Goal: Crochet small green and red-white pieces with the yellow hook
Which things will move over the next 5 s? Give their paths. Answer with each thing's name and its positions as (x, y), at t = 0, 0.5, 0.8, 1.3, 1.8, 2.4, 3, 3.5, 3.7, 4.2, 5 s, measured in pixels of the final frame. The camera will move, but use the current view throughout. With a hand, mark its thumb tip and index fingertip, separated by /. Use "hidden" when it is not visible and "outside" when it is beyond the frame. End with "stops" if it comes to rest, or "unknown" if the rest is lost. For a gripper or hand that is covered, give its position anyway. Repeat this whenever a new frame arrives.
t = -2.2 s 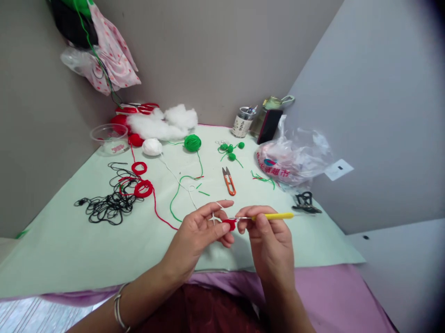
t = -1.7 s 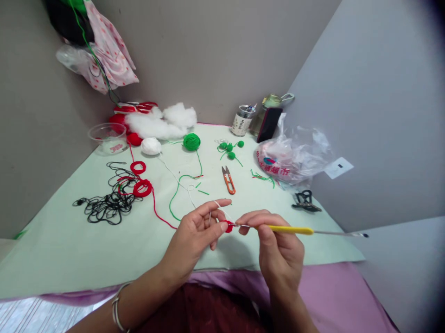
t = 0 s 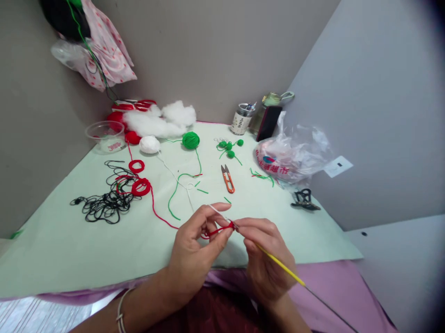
yellow crochet hook: (282, 265) (269, 218) (265, 219) (259, 218) (250, 221) (265, 222) (275, 231) (279, 250) (282, 252) (281, 255) (278, 253)
small red-white crochet piece: (230, 226) (251, 224) (245, 226) (236, 226) (235, 236) (243, 236) (239, 223) (235, 230) (239, 230) (237, 240) (241, 222)
white yarn strand: (213, 208) (220, 203) (225, 202) (218, 198) (221, 203) (224, 203) (220, 202) (229, 195) (223, 194) (226, 201) (218, 200)
left hand: (231, 229)/(229, 210) (221, 209)/(231, 208) (248, 227)/(243, 201) (232, 219)/(230, 192) (223, 218)/(234, 212) (228, 220)/(239, 214) (228, 219)/(228, 206) (235, 202)/(240, 187) (230, 198)/(234, 180) (231, 206)/(250, 201) (239, 220)/(236, 203)
right hand: (243, 237)/(234, 230) (254, 214)/(246, 215) (251, 219)/(243, 219) (244, 218)/(237, 220) (234, 233)/(235, 231) (241, 231)/(243, 230) (241, 221)/(241, 223) (241, 229)/(237, 226) (243, 231)/(240, 228) (241, 239)/(238, 242) (246, 225)/(241, 220)

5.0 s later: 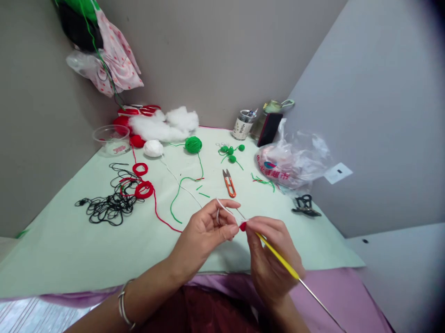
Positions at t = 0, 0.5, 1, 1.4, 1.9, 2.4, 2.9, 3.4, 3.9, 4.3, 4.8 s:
yellow crochet hook: (280, 258) (269, 229) (267, 226) (275, 225) (274, 228) (278, 230) (275, 237) (266, 255) (252, 266) (285, 240) (280, 231)
small red-white crochet piece: (243, 227) (239, 226) (241, 224) (247, 225) (248, 230) (246, 224) (240, 222) (239, 220) (237, 221) (232, 223) (236, 230)
white yarn strand: (221, 204) (217, 202) (217, 202) (186, 191) (192, 193) (222, 198) (227, 203) (225, 203) (222, 202) (220, 203) (225, 206)
left hand: (242, 224)/(238, 207) (239, 222)/(232, 199) (241, 221)/(235, 197) (189, 190)/(184, 193) (203, 170)/(222, 187) (229, 215)/(240, 199) (242, 212)/(241, 201) (245, 217)/(239, 201) (239, 214)/(236, 198) (237, 218)/(235, 197) (240, 225)/(240, 204)
right hand: (249, 229)/(244, 225) (239, 221)/(241, 223) (239, 218)/(243, 219) (247, 220)/(251, 220) (248, 224)/(253, 227) (246, 219)/(250, 220) (242, 220)/(243, 222) (243, 226)/(239, 221) (237, 234)/(236, 222) (265, 229)/(253, 223) (266, 223)/(254, 223)

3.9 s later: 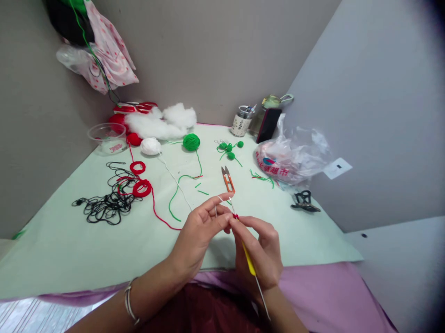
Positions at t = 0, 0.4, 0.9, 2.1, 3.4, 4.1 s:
yellow crochet hook: (250, 263) (284, 236) (279, 227) (278, 244) (288, 231) (279, 226)
small red-white crochet piece: (235, 217) (230, 220) (234, 227) (234, 229) (232, 227) (238, 228)
white yarn strand: (220, 199) (218, 200) (224, 203) (225, 209) (224, 207) (230, 204)
left hand: (237, 210)/(235, 195) (235, 215)/(233, 193) (238, 222)/(239, 201) (241, 222)/(241, 205) (235, 221)/(239, 206) (230, 207)/(243, 200)
right hand: (236, 231)/(234, 219) (263, 226)/(251, 220) (265, 220)/(252, 220) (245, 229)/(242, 222) (262, 226)/(252, 225) (259, 221)/(250, 223)

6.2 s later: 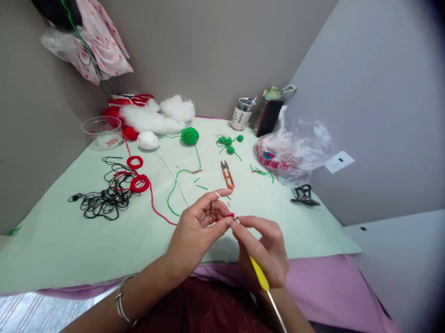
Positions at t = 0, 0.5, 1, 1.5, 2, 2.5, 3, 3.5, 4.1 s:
yellow crochet hook: (259, 274) (283, 229) (286, 226) (276, 217) (278, 217) (291, 251) (282, 214) (271, 208) (249, 271)
white yarn strand: (217, 195) (225, 203) (222, 201) (222, 199) (222, 199) (218, 199) (221, 200) (224, 204) (220, 202)
left hand: (240, 217)/(235, 193) (238, 223)/(239, 200) (234, 212)/(237, 200) (240, 221)/(237, 195) (236, 220)/(237, 198) (233, 219)/(234, 198) (234, 219)/(235, 200) (239, 222)/(241, 205) (239, 220)/(236, 199)
right hand: (240, 232)/(231, 225) (256, 220)/(247, 221) (253, 216)/(247, 212) (252, 215)/(244, 213) (257, 213)/(248, 214) (253, 234)/(245, 228) (266, 213)/(256, 214) (265, 208)/(255, 216) (235, 234)/(225, 223)

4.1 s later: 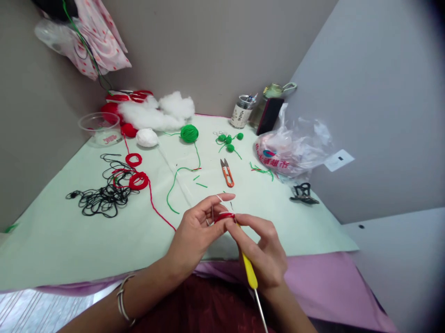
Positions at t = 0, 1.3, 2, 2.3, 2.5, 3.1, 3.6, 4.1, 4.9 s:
yellow crochet hook: (249, 268) (252, 273) (253, 271) (255, 276) (257, 276) (291, 240) (277, 242) (273, 228) (288, 218)
right hand: (235, 231)/(224, 220) (239, 234)/(231, 225) (238, 234)/(231, 225) (240, 236)/(231, 229) (240, 236)/(232, 229) (259, 226)/(251, 221) (243, 227)/(234, 219) (247, 216)/(238, 214) (265, 216)/(253, 218)

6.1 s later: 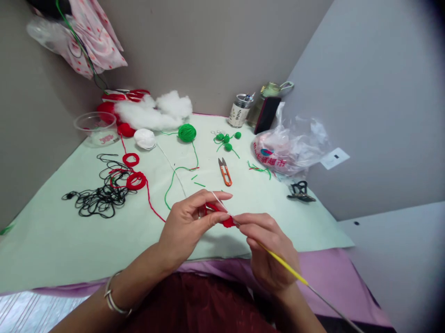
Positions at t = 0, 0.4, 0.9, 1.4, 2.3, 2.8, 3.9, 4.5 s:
yellow crochet hook: (286, 265) (277, 275) (285, 229) (290, 225) (279, 212) (280, 259) (278, 272) (278, 272)
small red-white crochet piece: (227, 221) (230, 219) (232, 224) (223, 216) (233, 213) (229, 217) stops
white yarn strand: (215, 196) (217, 198) (222, 200) (221, 199) (225, 199) (223, 196) stops
left hand: (232, 213)/(233, 199) (234, 217)/(234, 196) (234, 217)/(236, 197) (233, 209)/(234, 198) (236, 211)/(238, 200) (238, 204)/(239, 195) (233, 206)/(235, 197) (227, 202)/(235, 202)
right hand: (250, 238)/(235, 231) (241, 238)/(232, 225) (256, 220)/(245, 221) (256, 215)/(246, 212) (263, 208)/(252, 210) (247, 229)/(239, 222) (244, 241)/(234, 227) (245, 240)/(234, 226)

